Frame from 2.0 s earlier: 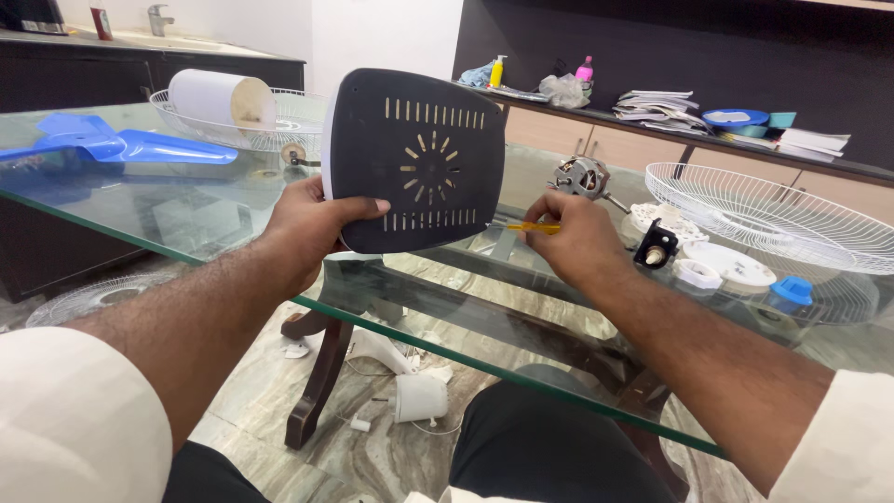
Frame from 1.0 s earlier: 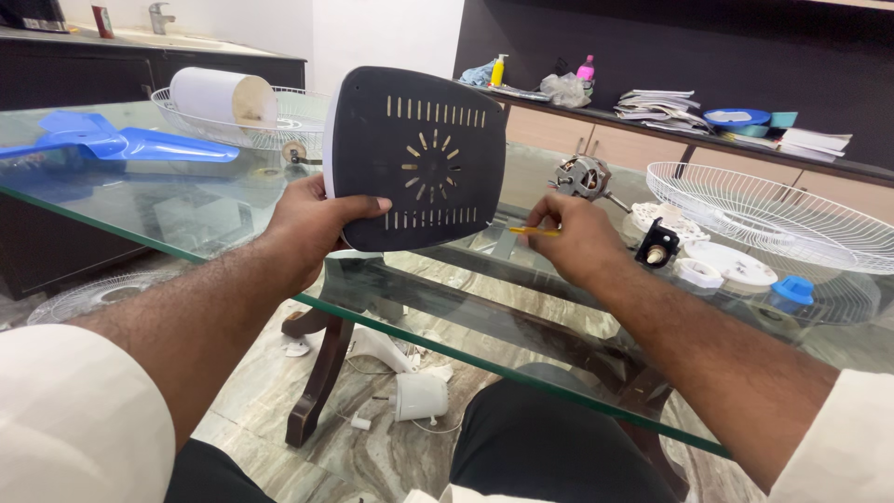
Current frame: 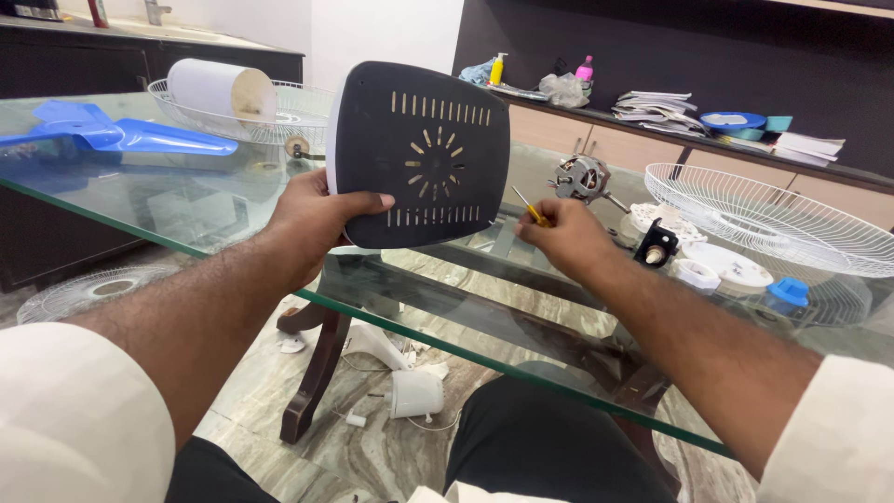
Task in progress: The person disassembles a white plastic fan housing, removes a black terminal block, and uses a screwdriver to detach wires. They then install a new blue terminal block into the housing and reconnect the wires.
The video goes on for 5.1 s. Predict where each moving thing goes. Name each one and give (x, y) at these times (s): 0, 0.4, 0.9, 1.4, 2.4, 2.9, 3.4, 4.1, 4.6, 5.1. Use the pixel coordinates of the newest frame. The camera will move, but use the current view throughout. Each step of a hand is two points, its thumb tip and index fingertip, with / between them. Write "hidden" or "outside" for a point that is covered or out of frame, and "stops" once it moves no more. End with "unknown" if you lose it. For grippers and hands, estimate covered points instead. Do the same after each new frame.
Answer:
yellow screwdriver: (535, 214) (516, 192) (508, 209) (508, 210) (584, 210) (581, 210) (551, 187) (540, 190) (481, 214) (478, 216)
left hand: (385, 203)/(378, 187) (386, 203)/(378, 183) (385, 200)/(376, 184) (385, 202)/(373, 184) (389, 202)/(379, 182) (388, 201)/(378, 184) (388, 200)/(378, 181) (380, 199)/(311, 89) (389, 208)/(315, 80) (395, 217)/(323, 82)
right hand: (514, 228)/(522, 231) (490, 208)/(505, 222) (487, 224)/(505, 227) (487, 228)/(504, 229) (571, 236)/(580, 220) (569, 233)/(579, 222) (528, 198)/(529, 205) (515, 193)/(511, 201) (484, 219)/(494, 226) (475, 223)/(489, 215)

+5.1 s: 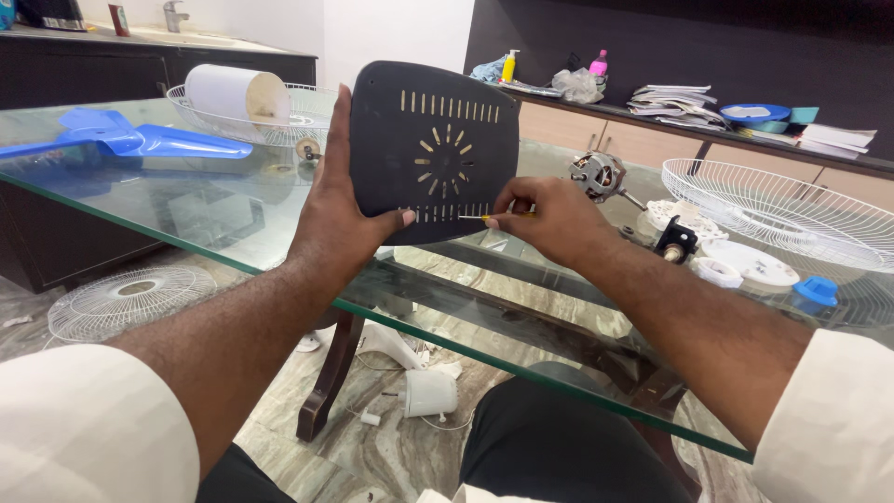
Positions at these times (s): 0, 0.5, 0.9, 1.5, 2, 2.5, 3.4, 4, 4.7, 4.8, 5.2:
black vented base cover plate: (436, 152) (437, 153) (437, 155) (440, 149) (434, 165) (444, 166) (462, 199) (323, 253) (258, 232) (259, 232) (262, 220)
yellow screwdriver: (490, 218) (488, 218) (485, 218) (484, 217) (490, 218) (496, 221) (523, 239) (518, 237) stops
left hand: (407, 219)/(335, 87) (412, 229)/(340, 88) (415, 230)/(341, 90) (425, 222)/(371, 121) (414, 198)/(360, 117) (418, 203)/(390, 139) (388, 227)/(385, 217) (210, 275)/(234, 234) (141, 259)/(182, 215) (139, 265)/(191, 215) (147, 259)/(209, 214)
right hand: (488, 225)/(501, 217) (491, 231)/(486, 218) (491, 225)/(481, 218) (493, 220)/(484, 224) (499, 222)/(495, 219) (502, 228)/(498, 218) (532, 245)/(528, 252) (530, 245)/(522, 247) (520, 245)/(520, 246) stops

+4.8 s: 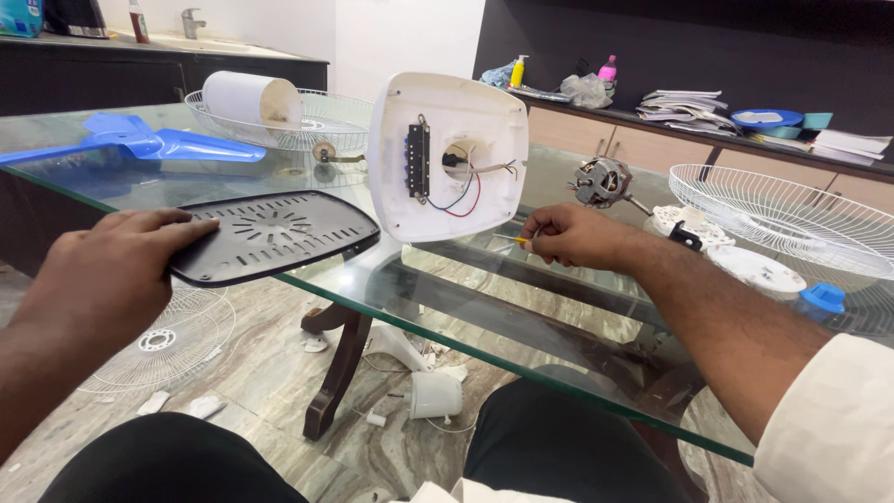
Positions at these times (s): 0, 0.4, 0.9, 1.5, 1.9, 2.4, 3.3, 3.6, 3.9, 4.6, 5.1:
black vented base cover plate: (272, 233) (275, 222) (273, 209) (276, 203) (275, 202) (259, 202) stops
yellow screwdriver: (521, 239) (522, 239) (523, 241) (521, 240) (519, 239) (522, 241) (479, 223) (456, 220) (451, 217) (463, 217) (465, 216)
left hand: (157, 265)/(207, 217) (165, 259)/(224, 215) (200, 259)/(242, 200) (208, 247)/(250, 199) (207, 231)/(248, 170) (399, 190)/(370, 173) (397, 217)/(393, 186) (395, 213)/(393, 189) (397, 217)/(397, 183) (424, 206)/(418, 184) (423, 205)/(416, 185)
right hand: (527, 249)/(527, 248) (527, 251)/(527, 247) (525, 251)/(527, 247) (523, 253)/(527, 246) (520, 254)/(526, 246) (523, 254)/(527, 246) (487, 227)/(491, 233) (468, 225)/(457, 222) (466, 225)/(463, 228) (474, 217)/(477, 235) (476, 214)/(475, 236)

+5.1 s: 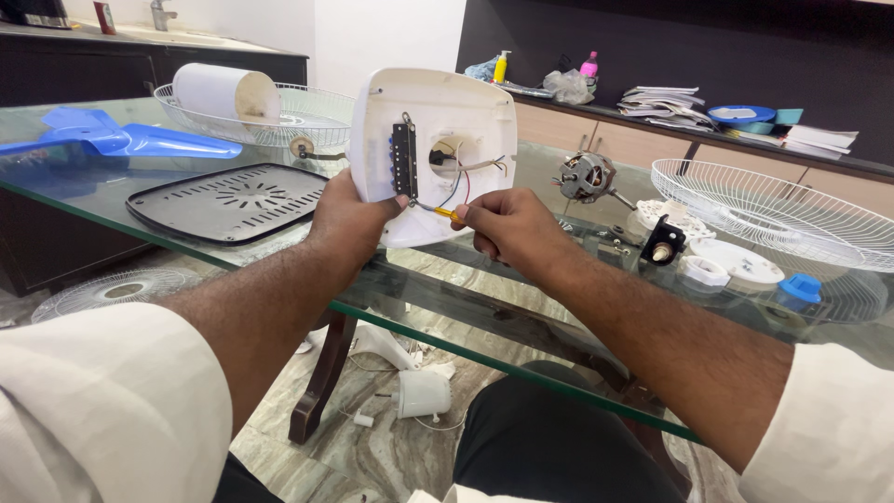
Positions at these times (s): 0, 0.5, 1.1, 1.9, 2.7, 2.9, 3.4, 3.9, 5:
yellow screwdriver: (447, 212) (456, 219) (455, 219) (454, 210) (466, 206) (455, 208) stops
left hand: (405, 202)/(397, 182) (404, 203)/(395, 181) (405, 202)/(394, 178) (413, 203)/(402, 182) (412, 217)/(398, 186) (415, 217)/(397, 188) (412, 213)/(383, 184) stops
right hand: (458, 211)/(458, 233) (460, 208)/(452, 239) (463, 206)/(452, 239) (457, 215)/(471, 216) (454, 216)/(471, 207) (453, 197)/(476, 214) (448, 197)/(471, 207) stops

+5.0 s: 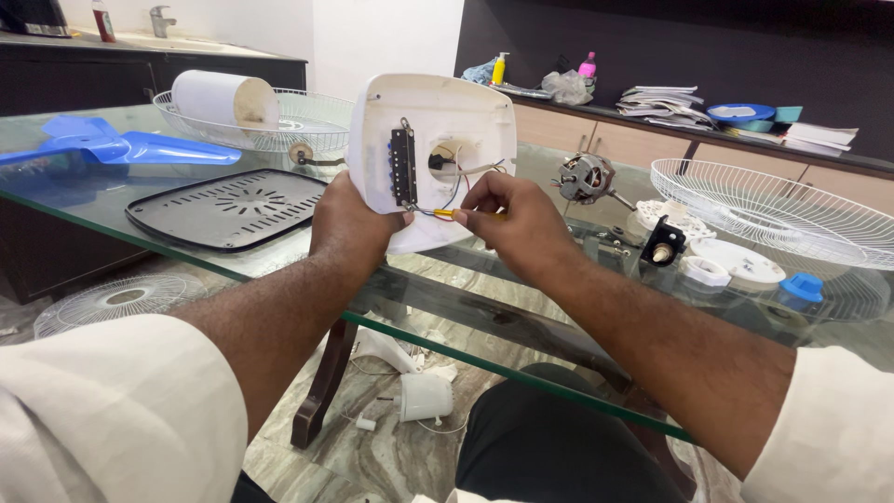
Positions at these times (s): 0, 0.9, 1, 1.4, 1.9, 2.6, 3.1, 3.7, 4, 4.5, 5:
yellow screwdriver: (450, 212) (457, 211) (467, 207) (452, 212) stops

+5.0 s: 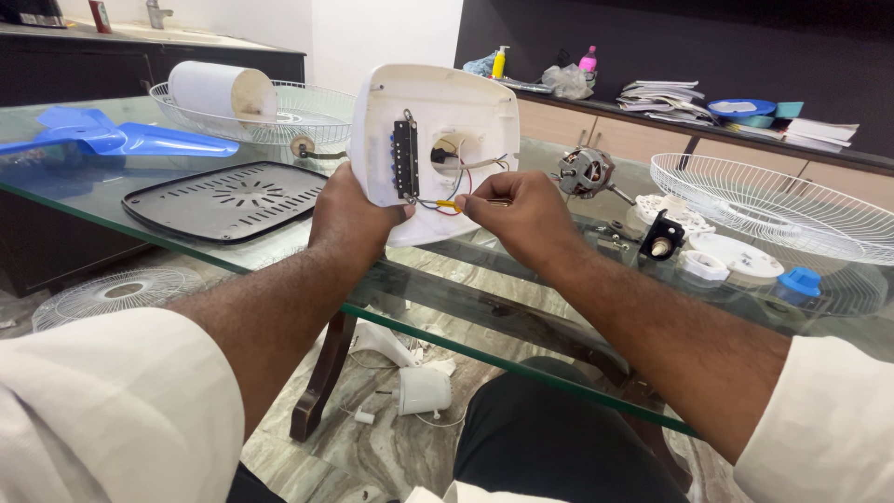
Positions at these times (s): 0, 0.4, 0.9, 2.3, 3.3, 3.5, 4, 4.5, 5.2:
right hand: (460, 202)/(471, 219) (461, 205)/(475, 214) (461, 198)/(480, 209) (435, 200)/(451, 190) (462, 197)/(475, 214) (444, 205)/(454, 196) (444, 208)/(458, 198) (433, 209)/(455, 197) (443, 212)/(465, 201)

